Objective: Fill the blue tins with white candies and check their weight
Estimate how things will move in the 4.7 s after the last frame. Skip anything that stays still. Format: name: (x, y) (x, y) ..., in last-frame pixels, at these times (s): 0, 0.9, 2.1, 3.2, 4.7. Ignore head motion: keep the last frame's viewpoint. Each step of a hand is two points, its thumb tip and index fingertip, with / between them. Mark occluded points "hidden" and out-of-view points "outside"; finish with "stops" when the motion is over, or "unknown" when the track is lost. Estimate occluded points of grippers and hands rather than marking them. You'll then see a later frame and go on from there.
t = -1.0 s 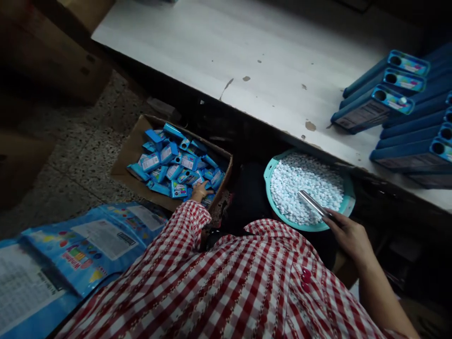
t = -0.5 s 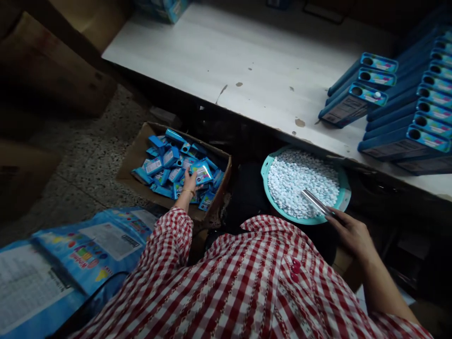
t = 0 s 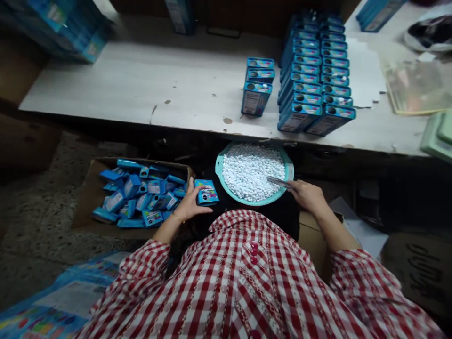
metal scoop: (280, 183) (270, 165) (262, 173) (264, 166) (269, 169)
blue candy tin: (187, 183) (242, 163) (246, 170) (247, 167) (236, 164)
right hand: (287, 188)/(284, 182) (283, 173)/(276, 166) (262, 177)/(260, 171) (275, 169)/(277, 169) (279, 174)/(274, 167)

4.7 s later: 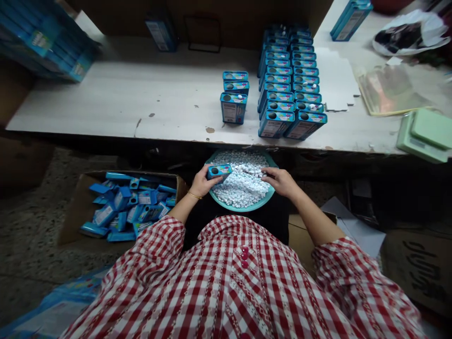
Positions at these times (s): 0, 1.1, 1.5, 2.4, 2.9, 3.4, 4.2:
metal scoop: (252, 174) (252, 176) (249, 179) (242, 174) (252, 180) (251, 174) (239, 172)
blue candy tin: (219, 171) (225, 174) (225, 174) (231, 175) (226, 174) (218, 171) (226, 174)
left hand: (222, 178)/(217, 169) (226, 172)/(222, 168) (224, 175)/(221, 169) (234, 182)/(231, 170) (226, 172)/(222, 169) (221, 178)/(216, 168) (230, 181)/(228, 169)
right hand: (261, 178)/(258, 171) (258, 182)/(255, 177) (252, 182)/(250, 176) (253, 178)/(255, 175) (257, 185)/(255, 181) (261, 180)/(257, 174) (251, 176)/(253, 176)

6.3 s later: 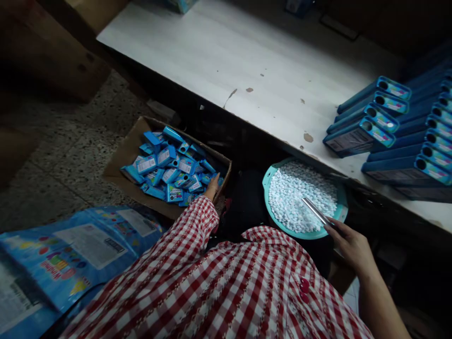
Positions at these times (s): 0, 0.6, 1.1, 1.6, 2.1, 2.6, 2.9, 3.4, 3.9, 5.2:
metal scoop: (319, 214) (328, 218) (309, 205) (333, 206) (341, 207) (351, 209) (355, 222) (283, 223) (302, 207) (334, 207)
blue candy tin: hidden (245, 208) (266, 201) (296, 186) (302, 189) (305, 189) (293, 186) (278, 189) (302, 184) (302, 192)
right hand: (325, 226)/(325, 220) (339, 231)/(334, 223) (308, 208)/(305, 200) (343, 218)/(338, 206) (359, 219)/(351, 213) (364, 219)/(359, 216) (372, 238)/(362, 226) (295, 233)/(285, 221) (316, 223)/(307, 210) (346, 224)/(338, 212)

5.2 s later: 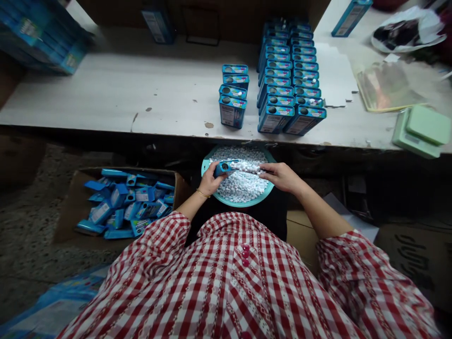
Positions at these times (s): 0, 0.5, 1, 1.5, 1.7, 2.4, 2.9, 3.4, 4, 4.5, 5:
metal scoop: (249, 168) (242, 169) (254, 180) (248, 174) (251, 168) (241, 169) (253, 180) (248, 173) (238, 170) (257, 169) (268, 174)
blue candy tin: (225, 169) (229, 170) (224, 170) (215, 169) (223, 168) (229, 170) (225, 171) (215, 168) (226, 171) (225, 171) (229, 120)
left hand: (226, 175)/(222, 164) (230, 177)/(229, 165) (223, 171)/(220, 167) (215, 172)/(210, 165) (224, 175)/(219, 165) (228, 176)/(227, 166) (224, 173)/(221, 168) (216, 173)/(210, 164) (227, 177)/(225, 166) (223, 177)/(220, 166) (229, 126)/(222, 115)
right hand: (260, 176)/(255, 170) (252, 170)/(251, 169) (257, 183)/(255, 179) (256, 179)/(253, 172) (261, 175)/(256, 168) (251, 171)/(253, 169) (257, 184)/(254, 179) (257, 179)/(254, 173) (249, 174)/(248, 169) (270, 178)/(264, 170) (275, 184)/(271, 178)

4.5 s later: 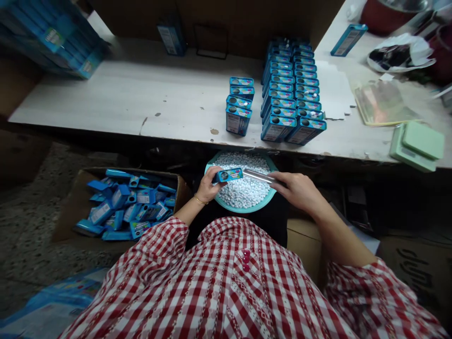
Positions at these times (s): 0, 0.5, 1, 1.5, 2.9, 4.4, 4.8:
metal scoop: (259, 176) (269, 181) (258, 185) (257, 187) (247, 183) (251, 185) (247, 181)
blue candy tin: (229, 176) (234, 128) stops
blue candy tin: hidden hidden hidden (129, 225) (226, 182) (227, 178) (218, 175)
left hand: (226, 183)/(224, 172) (233, 133)/(228, 123) (156, 185)/(148, 185) (147, 205)/(145, 207) (226, 180)/(223, 174) (228, 177)/(223, 172) (219, 177)/(215, 169)
right hand: (272, 185)/(266, 177) (276, 191)/(273, 185) (264, 194)/(266, 190) (260, 195)/(265, 190) (250, 187)/(248, 181) (254, 189)/(253, 185) (255, 187)/(253, 180)

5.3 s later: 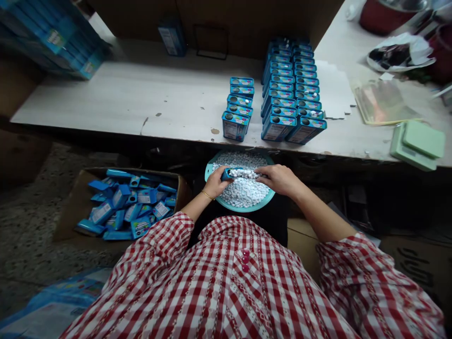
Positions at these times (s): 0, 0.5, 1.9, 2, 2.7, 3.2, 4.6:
metal scoop: (246, 173) (242, 173) (249, 181) (250, 179) (241, 173) (252, 185) (245, 171)
blue candy tin: (229, 174) (228, 174) (216, 172) (219, 173) (230, 175) (226, 178) (229, 174)
left hand: (233, 180)/(231, 169) (232, 180)/(232, 169) (219, 177)/(213, 167) (220, 177)/(215, 167) (232, 181)/(230, 170) (228, 176)/(223, 171) (231, 180)/(229, 169)
right hand: (257, 179)/(253, 173) (253, 176)/(255, 176) (256, 186)/(254, 180) (259, 185)/(256, 179) (251, 177)/(252, 175) (257, 188)/(255, 184) (258, 176)/(258, 172)

